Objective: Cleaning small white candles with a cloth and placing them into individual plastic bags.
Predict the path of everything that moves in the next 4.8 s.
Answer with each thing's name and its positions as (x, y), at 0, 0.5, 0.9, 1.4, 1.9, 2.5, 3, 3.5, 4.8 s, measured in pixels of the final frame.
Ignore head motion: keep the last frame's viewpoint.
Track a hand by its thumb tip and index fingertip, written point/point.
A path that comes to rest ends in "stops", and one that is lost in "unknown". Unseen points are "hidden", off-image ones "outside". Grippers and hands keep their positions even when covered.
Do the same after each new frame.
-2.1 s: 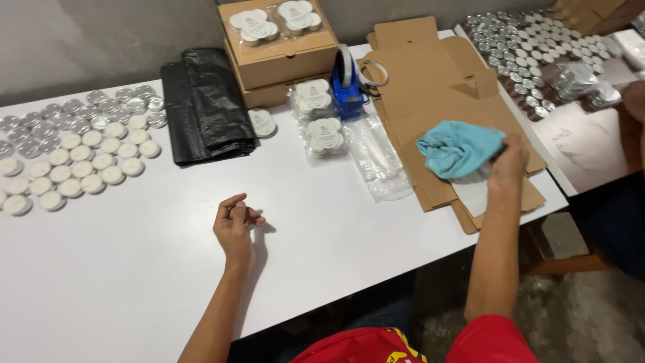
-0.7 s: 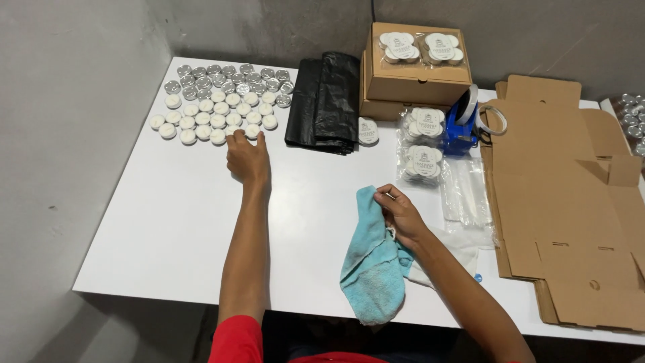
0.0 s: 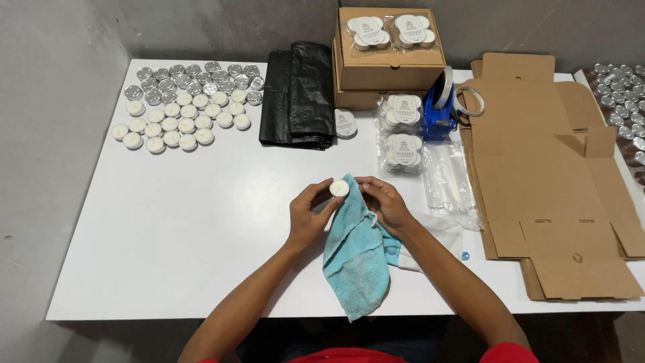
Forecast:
white tealight candle: (340, 189) (338, 190) (340, 194) (344, 200) stops
left hand: (342, 199)/(333, 179) (343, 200)/(332, 180) (344, 206)/(334, 185) (347, 209)/(339, 190) (346, 210)/(339, 189) (348, 211)/(339, 188) (348, 211)/(340, 196) (347, 211)/(339, 193) (345, 212)/(334, 182)
right hand: (363, 186)/(354, 181) (356, 200)/(355, 194) (353, 203)/(357, 201) (360, 199)/(350, 190) (356, 204)/(352, 194) stops

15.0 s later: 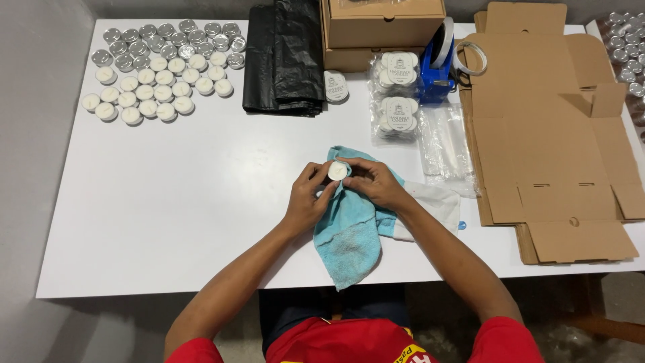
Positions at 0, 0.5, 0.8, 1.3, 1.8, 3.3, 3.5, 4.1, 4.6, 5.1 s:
white tealight candle: (338, 170) (336, 170) (334, 166) (332, 164) (336, 167) (324, 129) stops
white tealight candle: (183, 105) (183, 105) (183, 105) (183, 105) (183, 105) (183, 105) (183, 105) (182, 105) (338, 164) (333, 168)
left hand: (336, 180)/(332, 158) (336, 181)/(332, 157) (334, 176)/(329, 153) (332, 175)/(326, 151) (335, 178)/(330, 154) (203, 122)/(190, 117) (190, 120)/(176, 123) (192, 111)/(175, 112) (342, 178)/(332, 153) (336, 180)/(326, 158)
right hand: (341, 179)/(336, 157) (345, 177)/(341, 163) (346, 173)/(340, 158) (350, 168)/(341, 158) (348, 172)/(343, 165) (346, 169)/(343, 163) (347, 169)/(344, 164) (347, 170)/(342, 163) (351, 165)/(343, 153) (345, 174)/(337, 162)

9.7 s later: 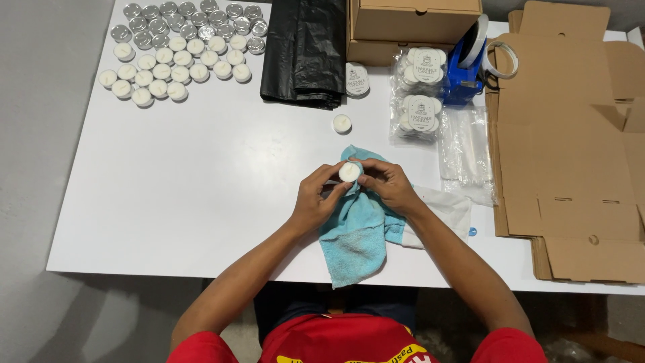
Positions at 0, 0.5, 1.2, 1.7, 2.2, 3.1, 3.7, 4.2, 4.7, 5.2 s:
left hand: (350, 184)/(346, 160) (347, 184)/(335, 149) (344, 180)/(344, 156) (343, 181)/(345, 156) (338, 180)/(341, 153) (348, 183)/(346, 159) stops

